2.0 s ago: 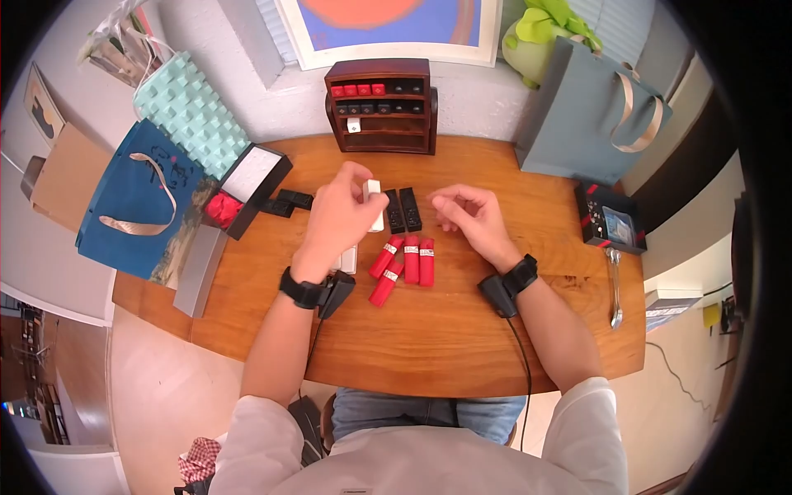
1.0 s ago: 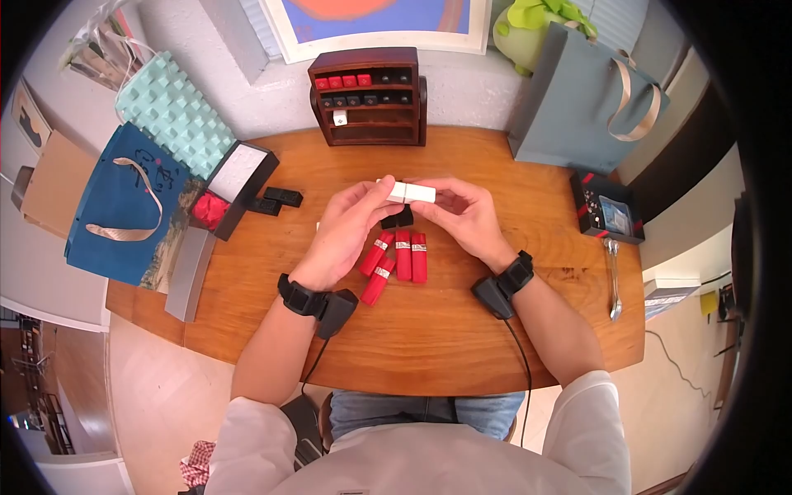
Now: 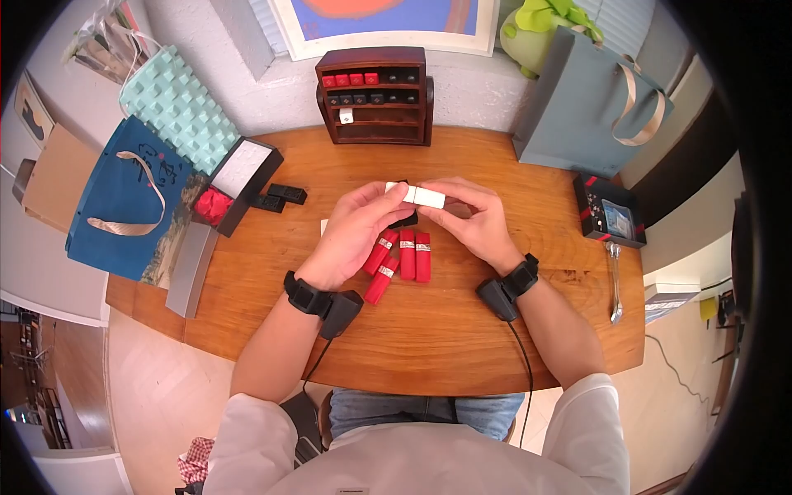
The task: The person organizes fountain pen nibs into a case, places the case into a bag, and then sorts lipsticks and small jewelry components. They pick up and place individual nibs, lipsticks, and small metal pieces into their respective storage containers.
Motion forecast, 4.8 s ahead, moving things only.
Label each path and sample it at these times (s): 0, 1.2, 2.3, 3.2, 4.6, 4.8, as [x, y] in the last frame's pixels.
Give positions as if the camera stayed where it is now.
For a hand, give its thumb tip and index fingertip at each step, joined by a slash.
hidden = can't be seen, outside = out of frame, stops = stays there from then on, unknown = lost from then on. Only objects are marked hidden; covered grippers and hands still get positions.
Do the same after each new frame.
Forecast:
white square lipstick: [415, 194] [357, 113] stops
white square lipstick: [344, 251] [344, 251] [415, 201] [430, 197] [418, 199] [419, 199]
left hand: [396, 185]/[411, 185] [359, 127]/[360, 115] [397, 185]/[404, 187] [408, 203]/[427, 227] [386, 185]/[404, 191] [391, 189]/[408, 193]
right hand: [426, 210]/[422, 187] [426, 202]/[421, 201] [420, 223]/[426, 183] [435, 194]/[416, 186] [423, 214]/[422, 193] [425, 213]/[424, 191]

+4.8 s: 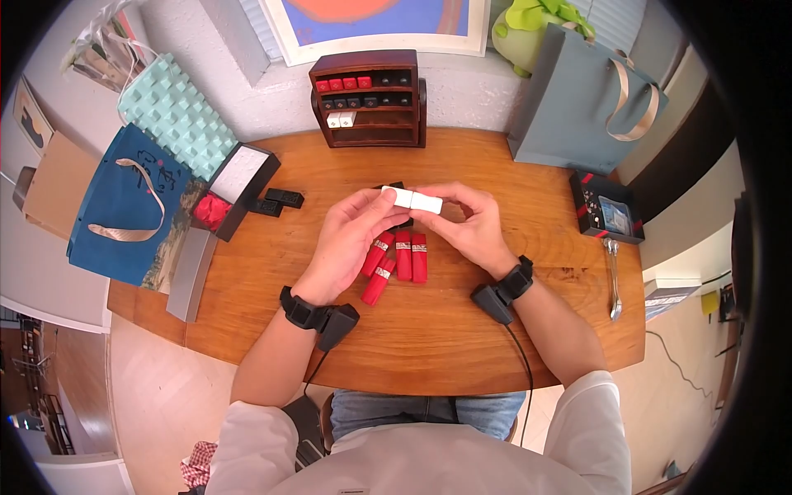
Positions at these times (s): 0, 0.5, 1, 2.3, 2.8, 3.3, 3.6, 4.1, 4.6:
white square lipstick: [412, 200] [406, 199] [364, 124] [360, 119] stops
white square lipstick: [359, 247] [359, 247] [359, 247] [406, 203] [417, 194] [409, 195] [420, 211] [419, 204] [410, 190]
left hand: [385, 191]/[402, 195] [387, 205]/[386, 187] [356, 139]/[356, 128] [383, 188]/[386, 189] [393, 188]/[404, 193] [406, 200]/[404, 191] [423, 223]/[421, 197] [408, 207]/[416, 193] [404, 193]/[411, 187]
right hand: [420, 214]/[418, 192] [423, 204]/[419, 190] [451, 171]/[446, 175] [437, 194]/[435, 187] [430, 195]/[420, 183] [426, 203]/[415, 187] [423, 211]/[412, 187] [416, 215]/[418, 193] [421, 209]/[416, 178]

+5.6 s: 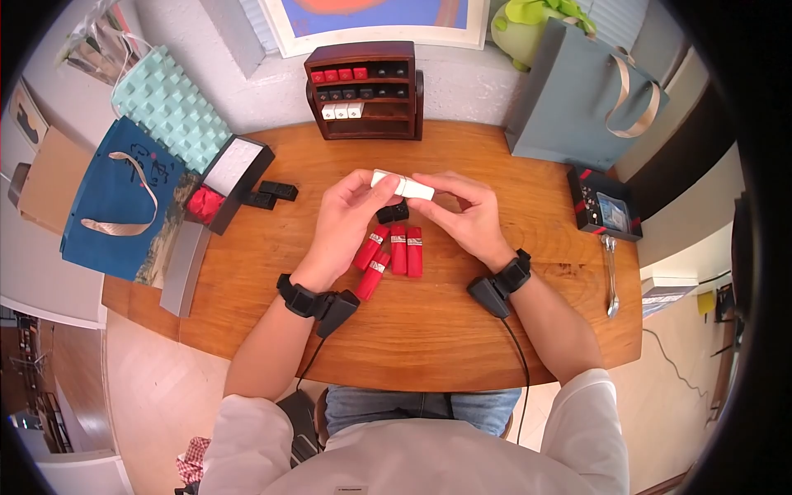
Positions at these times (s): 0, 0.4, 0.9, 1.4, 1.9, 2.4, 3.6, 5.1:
white square lipstick: [403, 186] [406, 180] [378, 115] [369, 112] stops
black patterned lipstick: [385, 214] [385, 214] [385, 214] [385, 214] [385, 214] [378, 204] [399, 187] [407, 189]
left hand: [385, 178]/[397, 178] [383, 188]/[382, 165] [375, 133]/[373, 116] [368, 125]/[366, 119] [378, 132]/[367, 131] [389, 220]/[376, 179] [384, 184]/[393, 173] [370, 170]/[392, 184]
right hand: [416, 205]/[413, 177] [419, 191]/[415, 172] [420, 192]/[418, 179] [419, 195]/[417, 190] [418, 192]/[416, 191] [420, 191]/[415, 193] [413, 204]/[411, 179] [420, 200]/[418, 186]

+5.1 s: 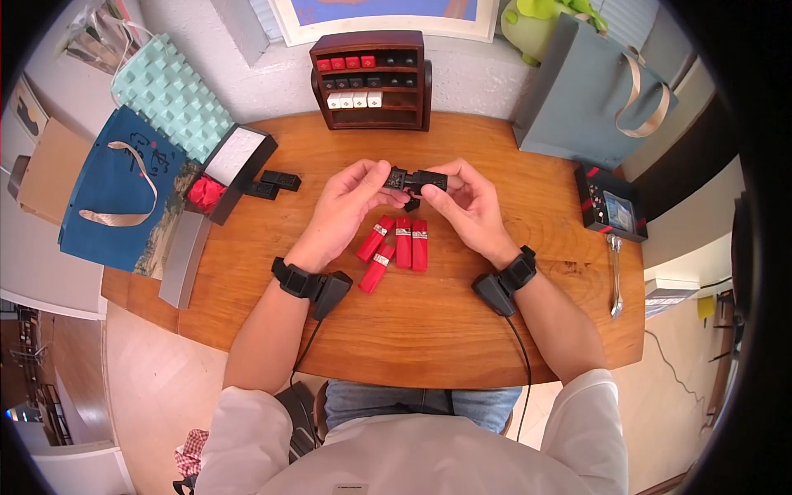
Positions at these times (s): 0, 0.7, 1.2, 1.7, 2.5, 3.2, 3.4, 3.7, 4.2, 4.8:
black patterned lipstick: [415, 181] [414, 182] [415, 177] [411, 167] [393, 103] stops
black patterned lipstick: [411, 204] [411, 204] [411, 204] [411, 204] [411, 204] [411, 204] [411, 192] [403, 178] [412, 197] [411, 190]
left hand: [376, 161]/[398, 176] [396, 186]/[405, 169] [397, 182]/[405, 165] [386, 181]/[388, 157] [400, 113]/[390, 100] [395, 155]/[388, 153] [387, 192]/[404, 178] [393, 188]/[392, 177] [402, 193]/[411, 182] [384, 179]/[391, 181]
right hand: [427, 192]/[425, 177] [424, 196]/[417, 173] [430, 180]/[420, 166] [436, 168]/[424, 154] [429, 174]/[421, 185] [426, 179]/[419, 192] [426, 179]/[419, 191] [429, 175]/[421, 178] [418, 206]/[409, 164] [417, 207]/[417, 188]

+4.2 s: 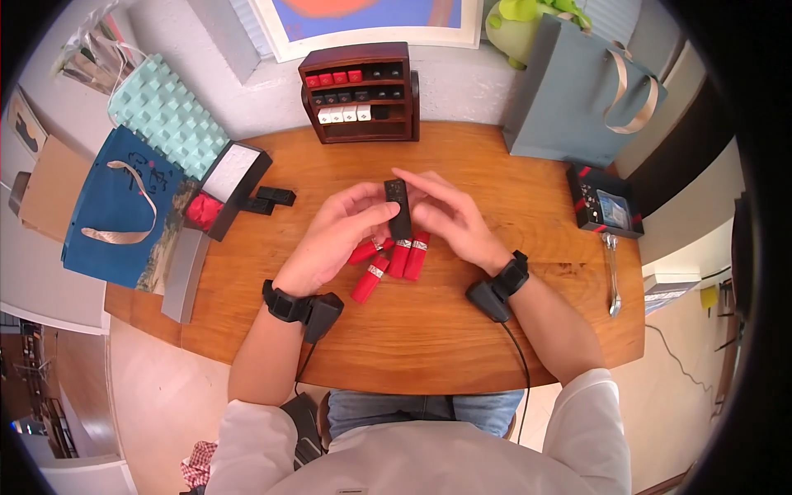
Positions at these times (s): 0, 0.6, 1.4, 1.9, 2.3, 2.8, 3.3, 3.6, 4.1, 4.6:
black patterned lipstick: [398, 209] [399, 202] [397, 200] [403, 201] [393, 171] [385, 119] [394, 118] stops
red lipstick with silver band: [369, 250] [369, 250] [369, 250] [369, 250] [369, 250] [369, 250] [369, 250] [369, 250] [369, 250] [373, 227]
left hand: [391, 205]/[401, 194] [374, 192]/[381, 193] [362, 186]/[379, 192] [380, 195]/[386, 190] [379, 178]/[376, 157] [394, 131]/[377, 115] [402, 131]/[382, 117] [396, 116]/[384, 115] [396, 195]/[387, 195] [378, 234]/[375, 224]
right hand: [407, 217]/[397, 176] [407, 218]/[407, 199] [410, 218]/[413, 200] [407, 213]/[405, 190] [409, 198]/[410, 165] [417, 184]/[418, 162] [414, 186]/[411, 180] stops

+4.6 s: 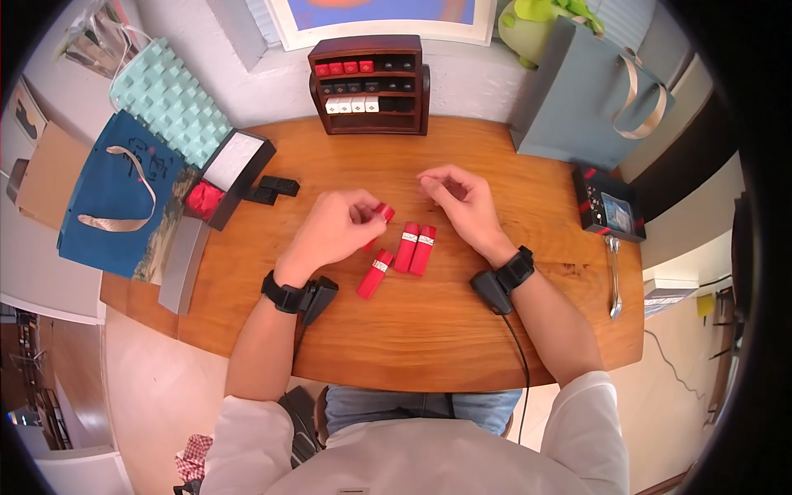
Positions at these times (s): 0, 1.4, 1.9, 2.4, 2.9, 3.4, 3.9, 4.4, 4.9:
red lipstick with silver band: [379, 220] [401, 188] [402, 190] [403, 193] [403, 192] [404, 196] [382, 172] [339, 125] [340, 121]
left hand: [383, 227]/[381, 217] [386, 180]/[399, 180] [386, 179]/[398, 184] [391, 183]/[400, 186] [393, 188]/[403, 182] [396, 196]/[409, 186] [358, 175]/[361, 162] [339, 132]/[328, 127] [372, 143]/[349, 155]
right hand: [424, 185]/[419, 178] [414, 213]/[417, 202] [412, 211]/[423, 195] [413, 214]/[423, 196] [413, 214]/[420, 197] [413, 214]/[416, 200] [420, 192]/[415, 184] [417, 198]/[416, 198] [416, 199]/[417, 203]

